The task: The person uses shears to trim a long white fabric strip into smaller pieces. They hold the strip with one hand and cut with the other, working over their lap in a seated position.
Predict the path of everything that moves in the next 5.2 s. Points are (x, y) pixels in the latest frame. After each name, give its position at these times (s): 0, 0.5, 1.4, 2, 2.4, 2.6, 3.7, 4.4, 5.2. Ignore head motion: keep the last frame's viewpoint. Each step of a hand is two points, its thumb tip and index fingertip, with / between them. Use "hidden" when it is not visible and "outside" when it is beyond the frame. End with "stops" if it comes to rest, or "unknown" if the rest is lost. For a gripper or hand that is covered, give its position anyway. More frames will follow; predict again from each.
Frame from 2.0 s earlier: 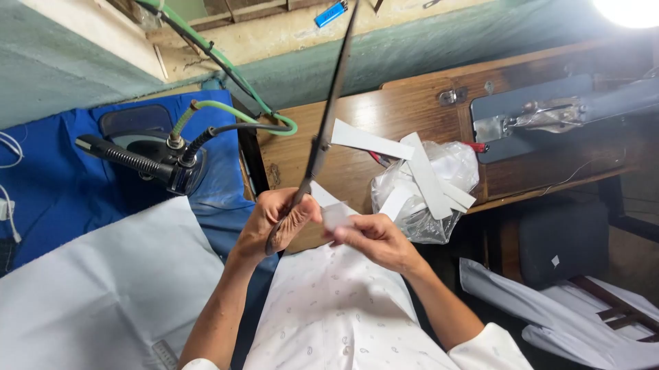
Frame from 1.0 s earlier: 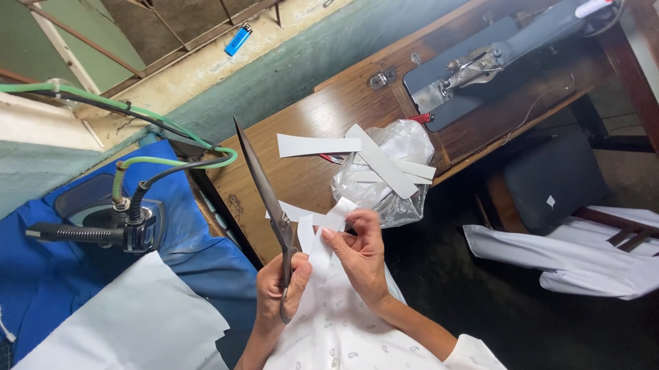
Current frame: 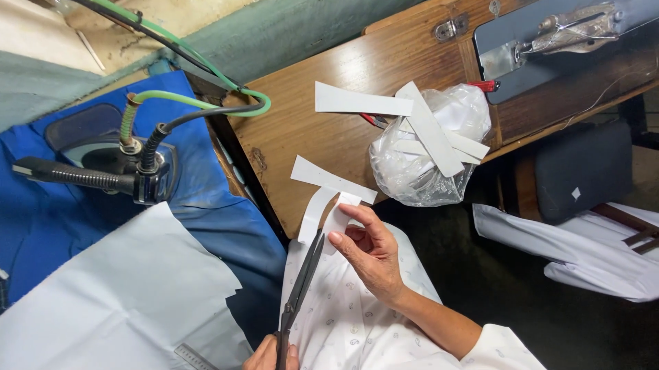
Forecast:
large metal tailor's shears: (290, 306) (295, 305) (301, 312) (304, 312) (305, 314) (306, 314) (306, 315) (304, 313) (301, 311)
long white fabric strip: (338, 216) (347, 214) (361, 218) (362, 218) (362, 219) (361, 220) (360, 223) (354, 224) (348, 225)
left hand: (290, 345)/(289, 346) (292, 342)/(289, 344) (294, 346)/(295, 351) (296, 346)/(299, 354) (296, 348)/(299, 358) (296, 348)/(300, 359) (296, 349)/(301, 368) (290, 352)/(298, 362) (289, 348)/(292, 361)
right hand: (334, 238)/(339, 208) (339, 236)/(350, 204) (352, 239)/(366, 208) (355, 240)/(367, 208) (354, 242)/(367, 210) (353, 241)/(366, 209) (354, 243)/(365, 210) (347, 244)/(358, 211) (342, 245)/(352, 211)

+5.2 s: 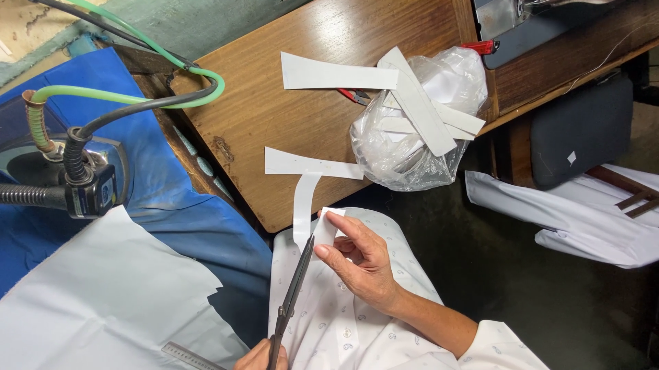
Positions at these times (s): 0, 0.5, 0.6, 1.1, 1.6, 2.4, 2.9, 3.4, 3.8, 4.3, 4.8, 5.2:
large metal tailor's shears: (285, 309) (284, 311) (284, 309) (282, 311) (281, 309) (279, 309) (279, 310) (279, 309) (272, 315) (277, 312) stops
long white fabric strip: (324, 228) (319, 228) (318, 229) (314, 230) (312, 232) (310, 232) (309, 232) (303, 224) (306, 228) (304, 228) (282, 236) (281, 234)
left hand: (274, 349)/(278, 363) (276, 350)/(282, 359) (276, 350)/(280, 360) (272, 351)/(274, 365) (274, 348)/(276, 359) (273, 348)/(273, 360) (270, 349)/(272, 362) (280, 348)/(283, 357) (276, 348)/(278, 362) (273, 350)/(275, 348) (276, 353)/(278, 356) (280, 351)/(284, 357)
right hand: (319, 250)/(328, 214) (315, 251)/(322, 215) (315, 251)/(322, 214) (312, 251)/(317, 216) (309, 254)/(314, 219) (309, 255)/(313, 221) (307, 256)/(309, 221) (315, 245)/(313, 222) (318, 238)/(321, 211) (315, 246)/(318, 220) (290, 258)/(289, 228) (287, 255)/(286, 227)

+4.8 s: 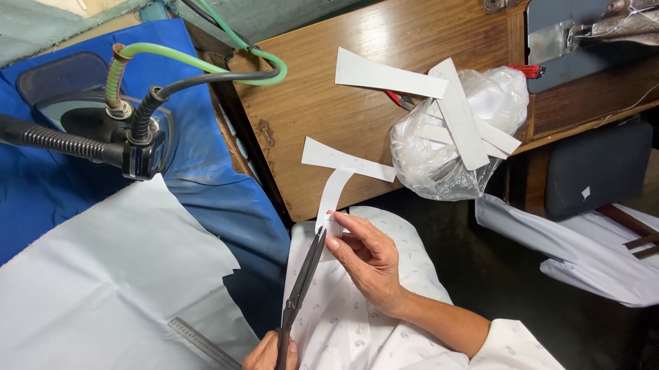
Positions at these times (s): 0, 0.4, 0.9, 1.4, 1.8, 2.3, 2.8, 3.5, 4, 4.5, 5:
large metal tailor's shears: (292, 304) (294, 303) (294, 305) (295, 304) (294, 305) (295, 303) (295, 303) (296, 301) (296, 301) (227, 270) (266, 216)
long white fabric strip: (326, 222) (325, 220) (323, 222) (328, 222) (328, 221) (326, 221) (325, 222) (324, 223) (324, 224) (325, 212) (303, 255)
left hand: (289, 341)/(290, 344) (291, 340)/(294, 346) (291, 339)/(293, 346) (288, 340)/(293, 352) (290, 339)/(293, 352) (293, 338)/(296, 348) (289, 337)/(294, 351) (291, 332)/(295, 344) (293, 334)/(295, 346) (252, 311)/(262, 317) (284, 263)/(283, 285)
right hand: (330, 245)/(336, 215) (327, 242)/(332, 214) (324, 245)/(329, 217) (327, 245)/(331, 217) (328, 243)/(332, 215) (325, 243)/(329, 217) (325, 244)/(329, 218) (324, 246)/(327, 221) (324, 245)/(327, 219) (328, 226)/(338, 171) (301, 292)/(286, 203)

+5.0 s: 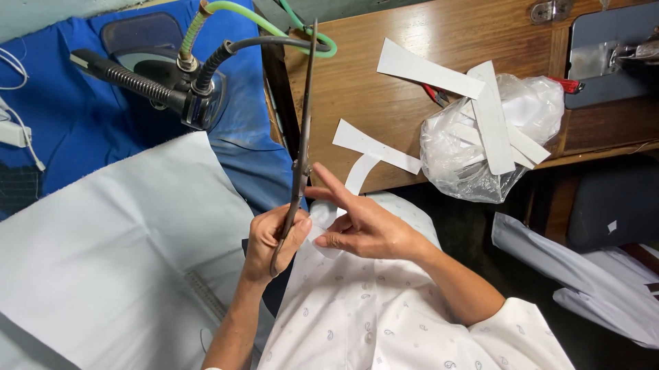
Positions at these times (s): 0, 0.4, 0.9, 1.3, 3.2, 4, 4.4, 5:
large metal tailor's shears: (301, 170) (215, 177) (250, 158) (246, 176) (130, 197) (347, 157) (346, 157) (315, 242)
long white fabric strip: (327, 212) (343, 212) (386, 153) (387, 175) (357, 170) (388, 153) (402, 159) (461, 162)
left hand: (310, 214)/(305, 236) (268, 216)/(279, 229) (305, 196)/(318, 204) (304, 204)/(312, 218) (172, 215)/(191, 222) (374, 207)/(361, 225) (360, 217)/(357, 226) (303, 276)/(297, 286)
right hand: (321, 245)/(319, 163) (399, 218)/(416, 214) (392, 173)/(360, 197) (410, 159)/(389, 145) (418, 164)/(415, 160) (393, 202)/(386, 163) (385, 204)/(387, 183) (416, 200)/(460, 167)

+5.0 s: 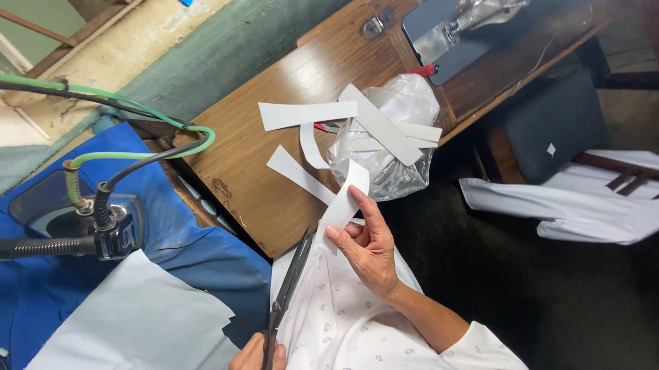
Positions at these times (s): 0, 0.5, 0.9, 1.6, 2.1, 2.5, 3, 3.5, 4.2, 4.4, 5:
large metal tailor's shears: (279, 304) (309, 305) (361, 302) (439, 296) (439, 305) (443, 310) (446, 313) (445, 314) (448, 311) (448, 308) (443, 312)
long white fabric strip: (352, 185) (459, 189) (494, 183) (518, 167) (490, 177) (491, 178) (492, 181) (487, 187) stops
left hand: (277, 343)/(279, 354) (306, 336)/(306, 337) unknown
right hand: (332, 233)/(354, 188) (430, 230)/(447, 204) (480, 217)/(491, 184) (508, 211)/(514, 176) (485, 223)/(488, 185) (487, 225)/(491, 186) (490, 230)/(493, 189) (485, 238)/(490, 195) stops

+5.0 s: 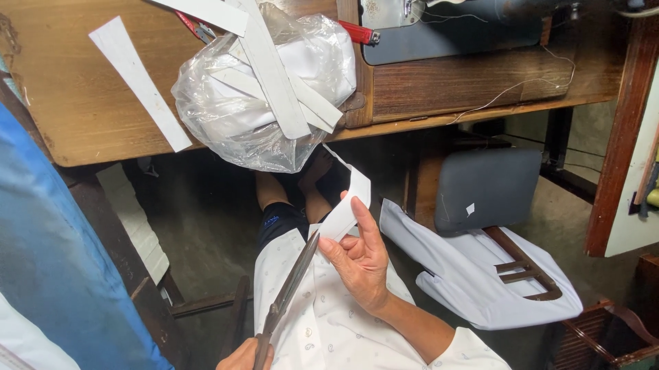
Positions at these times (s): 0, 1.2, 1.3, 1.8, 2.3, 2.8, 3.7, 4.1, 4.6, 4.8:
large metal tailor's shears: (275, 311) (271, 314) (270, 314) (265, 320) (267, 315) (266, 315) (260, 317) stops
long white fabric strip: (357, 190) (346, 196) (345, 195) (337, 192) (351, 187) (349, 186) (340, 187) (348, 180) (343, 184) (343, 184)
left hand: (267, 346)/(268, 349) (264, 351)/(266, 361) (264, 351)/(266, 357) (260, 358)/(261, 367) (263, 350)/(265, 354) (261, 351)/(262, 357) (254, 353)/(255, 361) (259, 357)/(249, 368) stops
right hand: (326, 247)/(357, 200) (316, 252)/(341, 206) (314, 252)/(339, 206) (319, 248)/(334, 204) (318, 243)/(338, 202) (317, 242)/(336, 199) (312, 245)/(331, 202) (318, 239)/(337, 195) (313, 242)/(333, 200) (313, 243)/(333, 200)

